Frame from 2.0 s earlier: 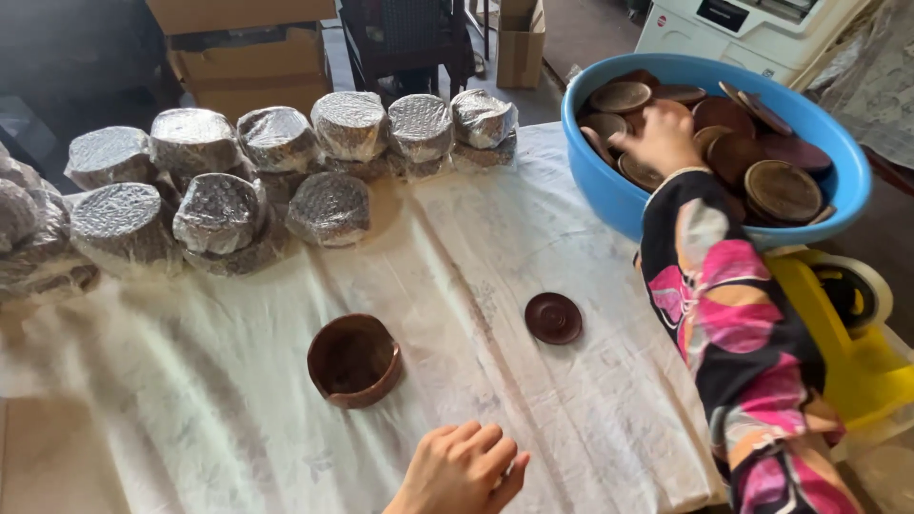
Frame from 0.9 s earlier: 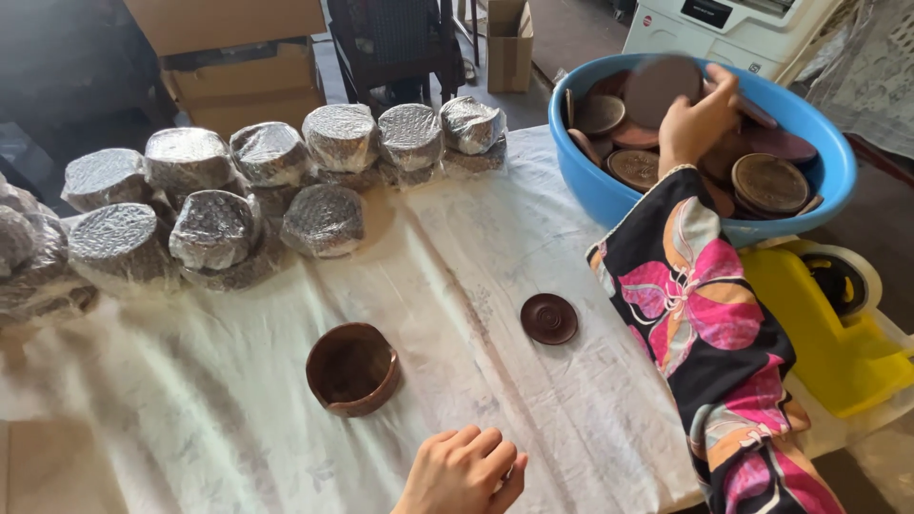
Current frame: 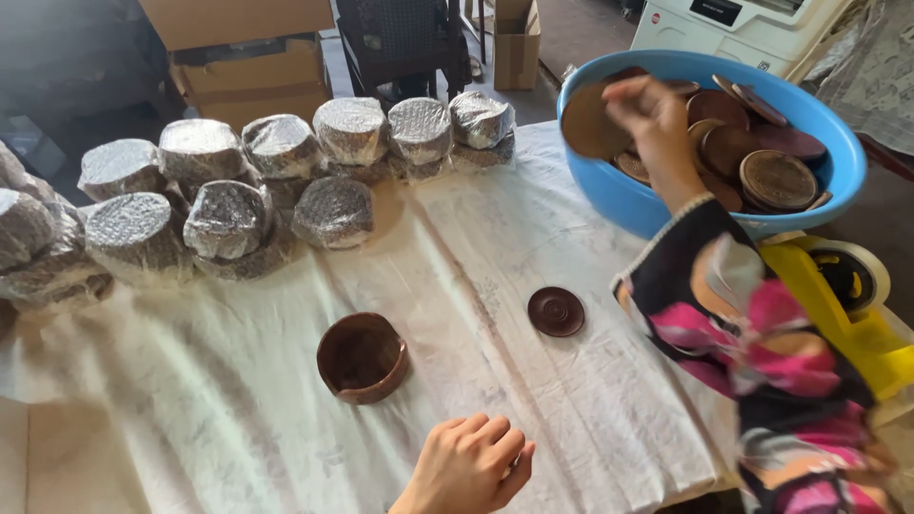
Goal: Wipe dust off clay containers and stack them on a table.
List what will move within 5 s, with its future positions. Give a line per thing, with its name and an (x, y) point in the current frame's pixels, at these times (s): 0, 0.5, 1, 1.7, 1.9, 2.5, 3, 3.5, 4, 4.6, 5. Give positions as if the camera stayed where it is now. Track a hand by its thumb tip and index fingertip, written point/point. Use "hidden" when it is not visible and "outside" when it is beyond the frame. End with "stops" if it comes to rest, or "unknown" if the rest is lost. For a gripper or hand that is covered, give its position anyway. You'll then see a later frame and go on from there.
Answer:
dark ringed clay disc: (730, 148) (730, 148) (730, 148) (713, 97) (584, 228) (544, 299) (551, 301) (558, 295) stops
light brown clay disc: (596, 121) (565, 306) (565, 306) (565, 306) (565, 306) hidden hidden hidden hidden hidden hidden
yellow-brown clay disc: (636, 168) (636, 168) (636, 168) (636, 168) (636, 168) (636, 168) (636, 168) (639, 157) (706, 115) (700, 138) (700, 138)
pinkish clay disc: (657, 126) (657, 126) (657, 126) (657, 126) (657, 126) (657, 126) (657, 126) (657, 126) (657, 126) (630, 90) (652, 82)
right hand: (617, 95)/(618, 90) (565, 330)/(537, 272) (557, 253)/(547, 213) (671, 132)/(735, 64) (581, 273)/(566, 197) (560, 337)/(515, 287) (556, 345)/(519, 275) (643, 153)/(676, 126) (721, 92)/(748, 77) (608, 138)/(631, 99) (670, 78)/(682, 75)

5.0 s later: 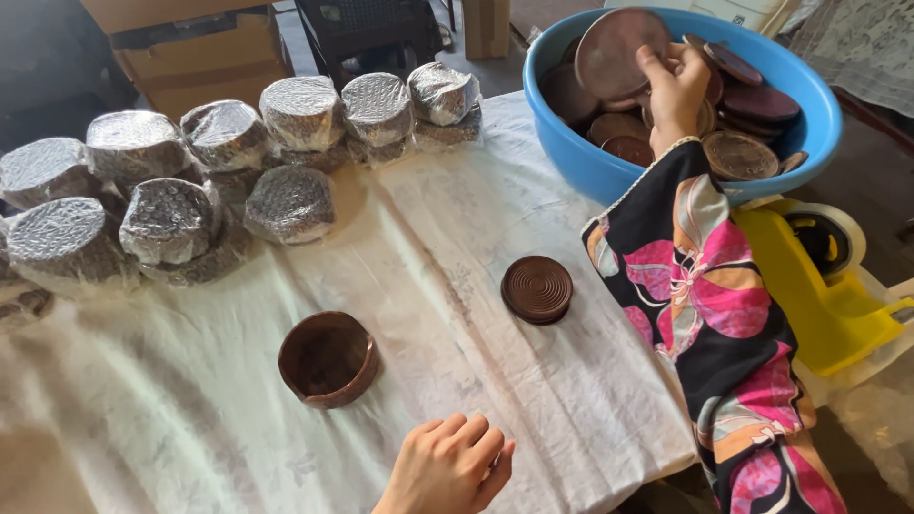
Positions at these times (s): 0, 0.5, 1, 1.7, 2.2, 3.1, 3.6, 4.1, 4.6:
yellow-brown clay disc: (677, 111) (677, 111) (690, 110) (713, 109) (668, 120) stops
pinkish clay disc: (623, 54) (578, 92) stops
tan engraved clay disc: (740, 154) (711, 152) (573, 63) stops
left hand: (508, 444)/(479, 460) (502, 443)/(478, 458) (500, 442)/(477, 456) (492, 438)/(473, 450) (494, 438)/(476, 453) (502, 438)/(480, 452) (500, 434)/(483, 447) stops
right hand: (643, 49)/(656, 45) (683, 129)/(705, 101) (634, 131)/(650, 69) (731, 63)/(756, 44) (674, 69)/(682, 42) (744, 41)/(740, 40) (724, 64)/(718, 60) (741, 123)/(728, 85) (748, 99)/(733, 79)

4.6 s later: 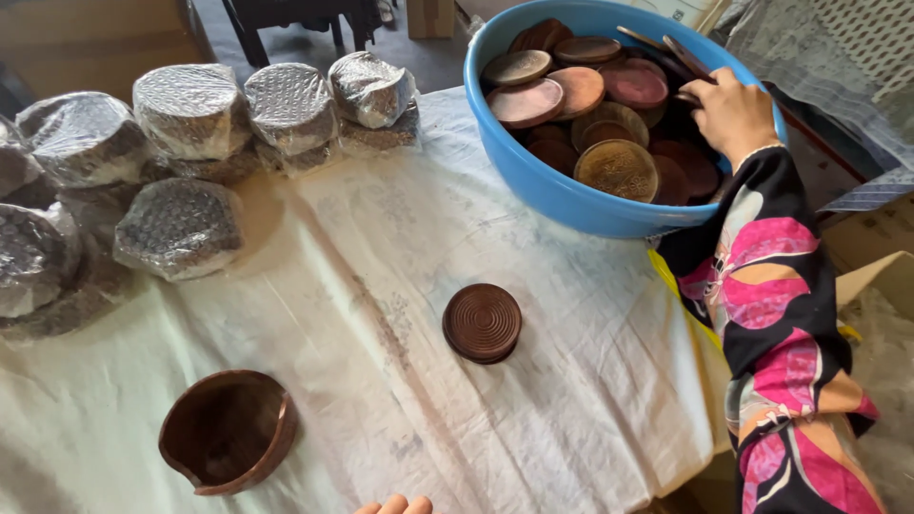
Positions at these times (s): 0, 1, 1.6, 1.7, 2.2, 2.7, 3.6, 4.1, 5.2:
brown patterned clay disc: hidden hidden (638, 119) (631, 116) (672, 92) (672, 66) (522, 234) (481, 330) (490, 327)
left hand: (439, 494)/(420, 512) (443, 500)/(421, 513) (444, 500)/(424, 512) (442, 497)/(422, 511) (441, 497)/(421, 512) (439, 498)/(419, 512) (454, 513)/outside (455, 508)/outside (461, 512)/outside
right hand: (697, 117)/(683, 95) (605, 128)/(610, 81) (645, 110)/(679, 62) (611, 130)/(644, 76) (681, 88)/(707, 52) (674, 87)/(704, 53) (515, 275)/(508, 197) (503, 372)/(446, 320) (517, 360)/(458, 309)

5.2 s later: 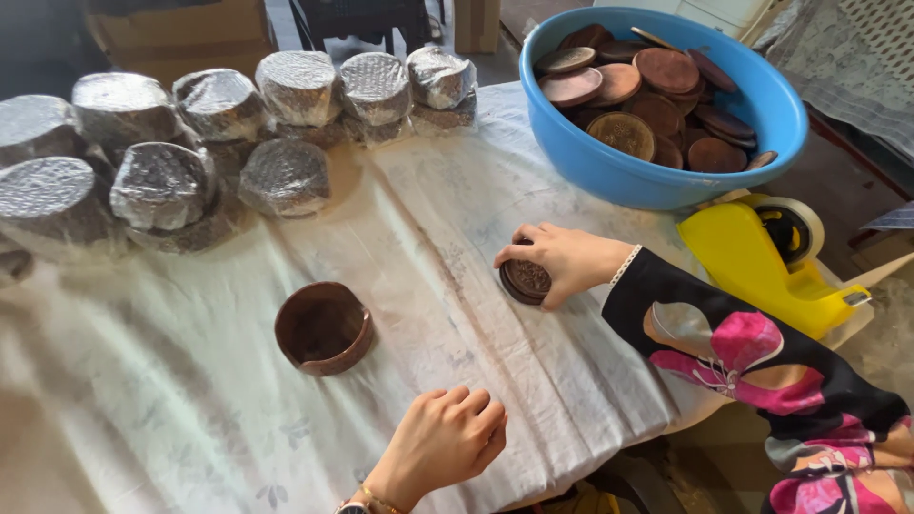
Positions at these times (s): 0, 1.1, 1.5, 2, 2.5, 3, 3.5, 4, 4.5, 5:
brown patterned clay disc: (526, 276) (464, 327) (468, 341) (448, 310) (445, 311) (417, 322) (398, 305) (388, 312) (402, 305) (406, 312)
white wiping cloth: hidden (349, 270) (484, 228) (475, 235) (446, 246) (422, 288) (402, 343) (413, 325) (437, 275) (432, 299)
left hand: (498, 425)/(480, 429) (345, 281)/(345, 243) (464, 341)/(466, 298) (468, 331)/(411, 272) (468, 340)/(430, 258) (377, 279)/(424, 248) (336, 275)/(407, 237) (324, 279)/(389, 233) (342, 272)/(399, 230) (356, 279)/(404, 238)
right hand: (548, 309)/(497, 263) (369, 326)/(344, 279) (496, 225)/(481, 211) (472, 240)/(491, 180) (452, 258)/(431, 229) (443, 307)/(410, 285) (403, 370)/(373, 365) (424, 342)/(395, 339) (443, 300)/(412, 273) (430, 326)/(395, 297)

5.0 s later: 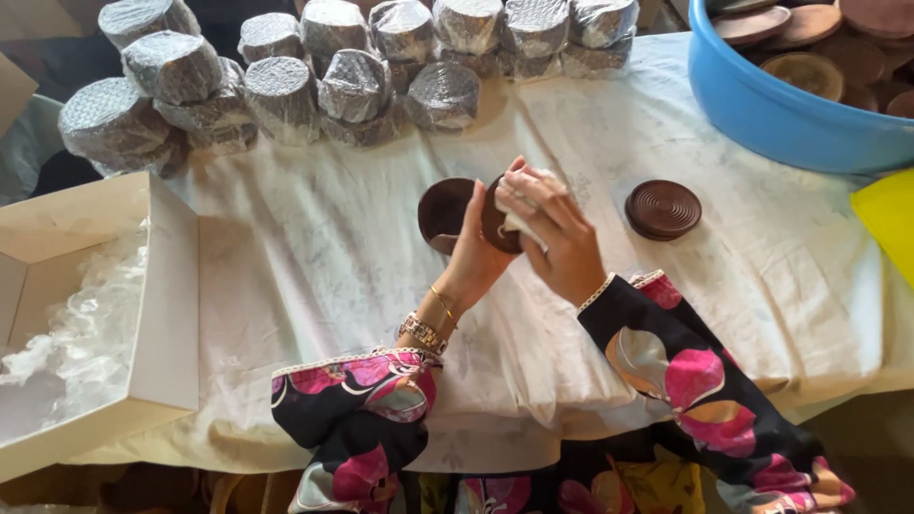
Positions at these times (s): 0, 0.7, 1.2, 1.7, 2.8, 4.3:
brown patterned clay disc: (510, 213) (518, 213) (518, 190) (527, 193) (530, 191) (525, 231)
white wiping cloth: (531, 200) (527, 191) (580, 195) (519, 218) (575, 198) (575, 206)
left hand: (476, 183)/(520, 161) (466, 183)/(524, 166) (493, 189)/(506, 170) (459, 179)/(524, 184) (503, 194)/(526, 183) (512, 200)/(537, 176)
right hand: (527, 227)/(501, 190) (505, 250)/(507, 178) (549, 194)/(556, 189) (506, 239)/(486, 207) (556, 180)/(549, 188) (561, 193)/(567, 178)

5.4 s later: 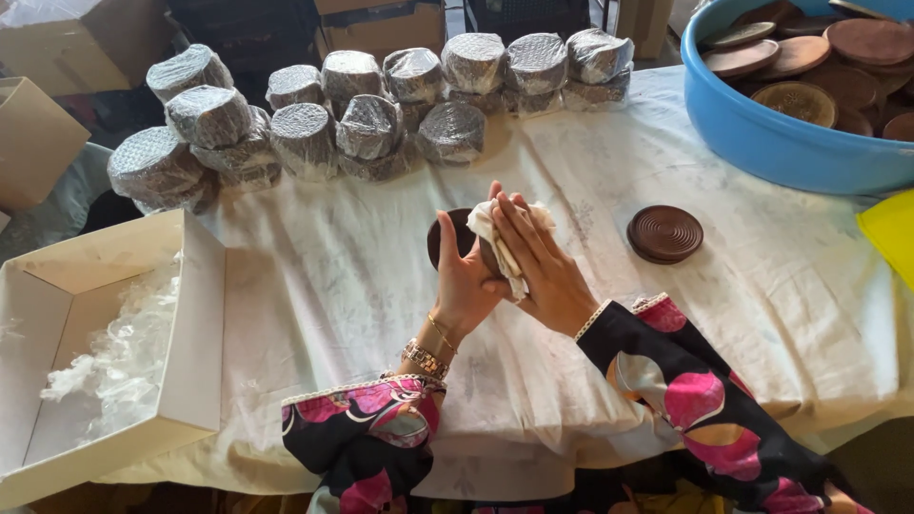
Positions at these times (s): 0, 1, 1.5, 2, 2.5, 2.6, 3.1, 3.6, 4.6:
brown patterned clay disc: (497, 248) (507, 253) (493, 245) (513, 230) (492, 209) (491, 204) (498, 206) (516, 230) (509, 235)
white wiping cloth: (506, 236) (507, 250) (503, 241) (584, 241) (497, 270) (483, 268) (508, 240) (556, 226) (509, 253)
left hand: (436, 212)/(499, 185) (472, 234)/(530, 228) (434, 216)/(496, 189) (492, 223)/(513, 212) (428, 211)/(491, 197) (417, 207)/(485, 195) (463, 222)/(485, 188) (483, 212)/(498, 189) (477, 214)/(518, 197)
right hand: (486, 290)/(499, 210) (509, 255)/(502, 218) (503, 277)/(496, 208) (540, 216)/(555, 220) (509, 265)/(493, 215) (497, 286)/(462, 251) (522, 252)/(524, 211) (546, 220)/(542, 214) (523, 253)/(511, 238)

